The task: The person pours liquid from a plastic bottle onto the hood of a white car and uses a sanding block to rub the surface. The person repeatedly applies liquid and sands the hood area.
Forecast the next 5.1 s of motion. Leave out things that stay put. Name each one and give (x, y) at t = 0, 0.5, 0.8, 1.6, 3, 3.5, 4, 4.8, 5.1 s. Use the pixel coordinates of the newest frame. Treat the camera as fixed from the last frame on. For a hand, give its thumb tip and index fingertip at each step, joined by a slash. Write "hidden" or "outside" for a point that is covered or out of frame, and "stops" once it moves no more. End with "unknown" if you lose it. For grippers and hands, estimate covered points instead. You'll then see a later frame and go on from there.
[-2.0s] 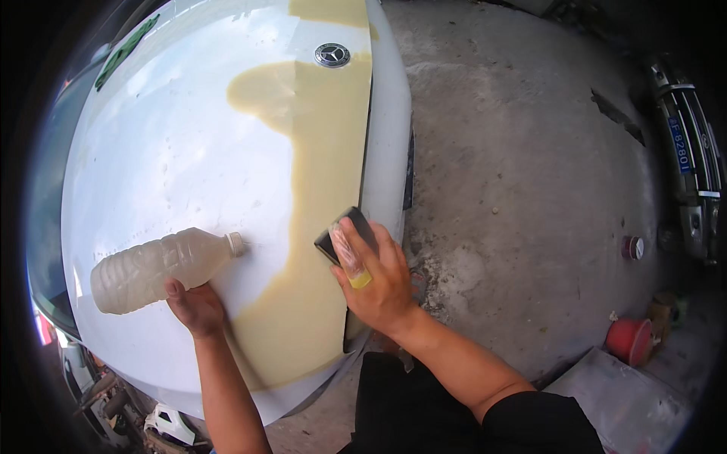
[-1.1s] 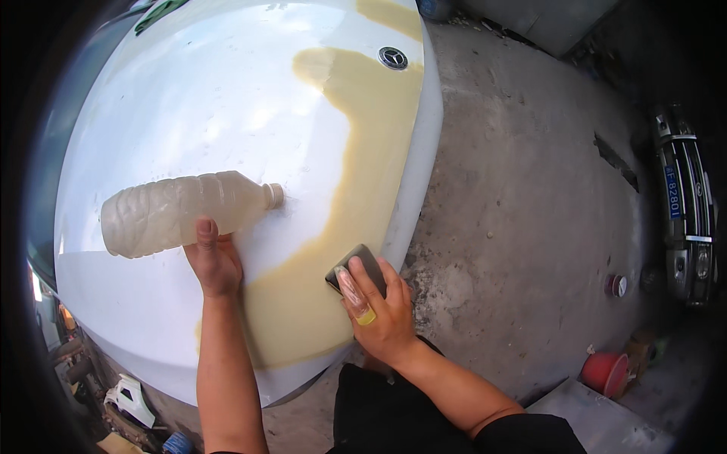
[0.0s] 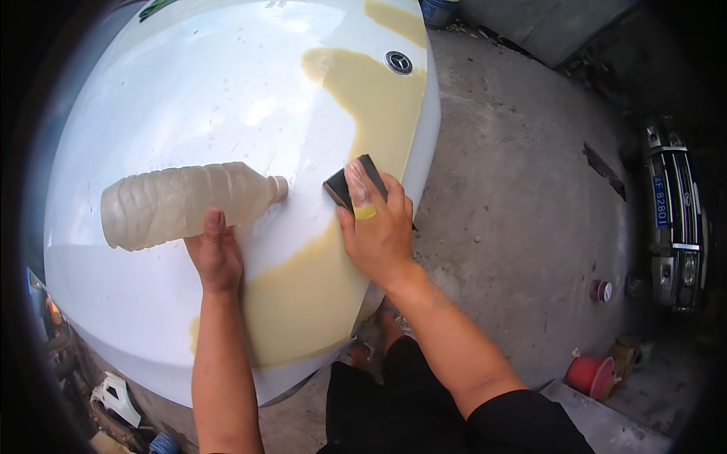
translucent plastic bottle: (190, 204) (191, 205) (188, 210) (189, 209) (211, 72) (205, 77) (197, 81) (198, 76) (200, 75)
black sanding block: (356, 186) (382, 174) (366, 237) (424, 110) (393, 98) (371, 87) (355, 111) (334, 84) (349, 104)
left hand: (209, 210)/(202, 177) (210, 212)/(205, 179) (203, 215)/(198, 184) (195, 222)/(195, 190) (224, 64)/(222, 62) (217, 71)/(215, 67) (212, 67)/(211, 71) (216, 64)/(212, 65) (220, 61)/(215, 63)
right hand: (347, 210)/(351, 168) (371, 198)/(381, 159) (357, 249)/(366, 209) (409, 136)/(428, 100) (383, 135)/(387, 93) (370, 125)/(363, 85) (363, 139)/(349, 107) (338, 117)/(323, 86) (349, 132)/(335, 91)

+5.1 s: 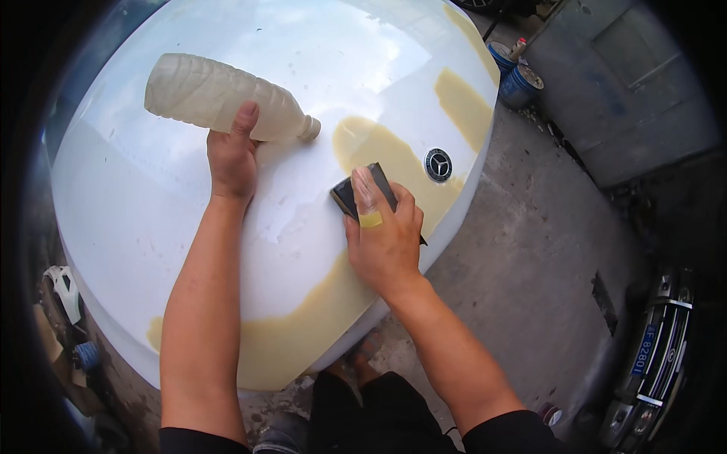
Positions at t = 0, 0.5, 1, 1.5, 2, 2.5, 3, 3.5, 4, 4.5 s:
translucent plastic bottle: (227, 100) (230, 99) (230, 100) (224, 108) (220, 109) (214, 116) (214, 120) (218, 120) (225, 115) (229, 114)
black sanding block: (363, 193) (367, 169) (366, 159) (370, 173) (394, 223) (370, 227) (351, 214) (353, 157) (370, 127) (388, 119)
left hand: (248, 98)/(251, 86) (247, 100)/(253, 89) (248, 103)/(252, 90) (238, 104)/(244, 91) (236, 107)/(241, 94) (234, 108)/(235, 95) (240, 109)/(240, 95) (247, 111)/(241, 97) stops
right hand: (352, 219)/(354, 174) (350, 212)/(353, 170) (356, 198)/(360, 153) (364, 212)/(374, 162) (379, 237)/(394, 194) (361, 241)/(363, 197) (345, 228)/(340, 183) (344, 176)/(347, 130) (355, 157)/(362, 112) (370, 150)/(384, 108)

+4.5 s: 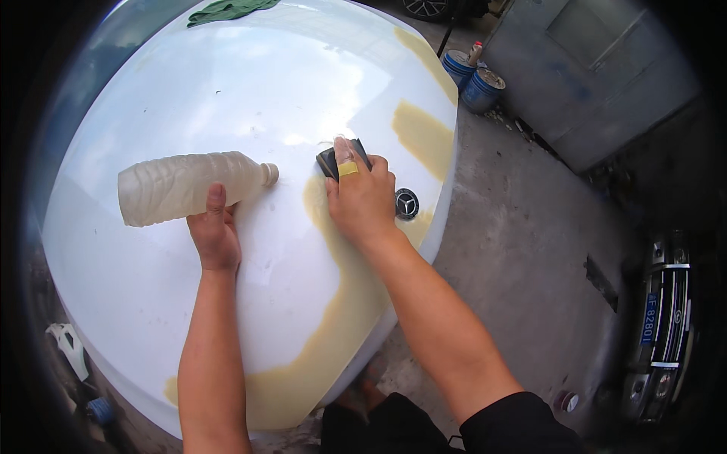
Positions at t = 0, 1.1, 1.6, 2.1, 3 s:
translucent plastic bottle: (194, 186) (199, 187) (189, 191) (170, 178) (155, 189)
black sanding block: (344, 162) (365, 287) (348, 329) (465, 364) (496, 360)
left hand: (209, 185)/(206, 165) (213, 191)/(212, 172) (201, 191)/(204, 168) (145, 175)/(175, 153) (166, 178)/(138, 170)
right hand: (332, 196)/(338, 153) (354, 303)/(359, 266) (346, 340)/(337, 322) (454, 378)/(471, 353) (487, 370)/(502, 348)

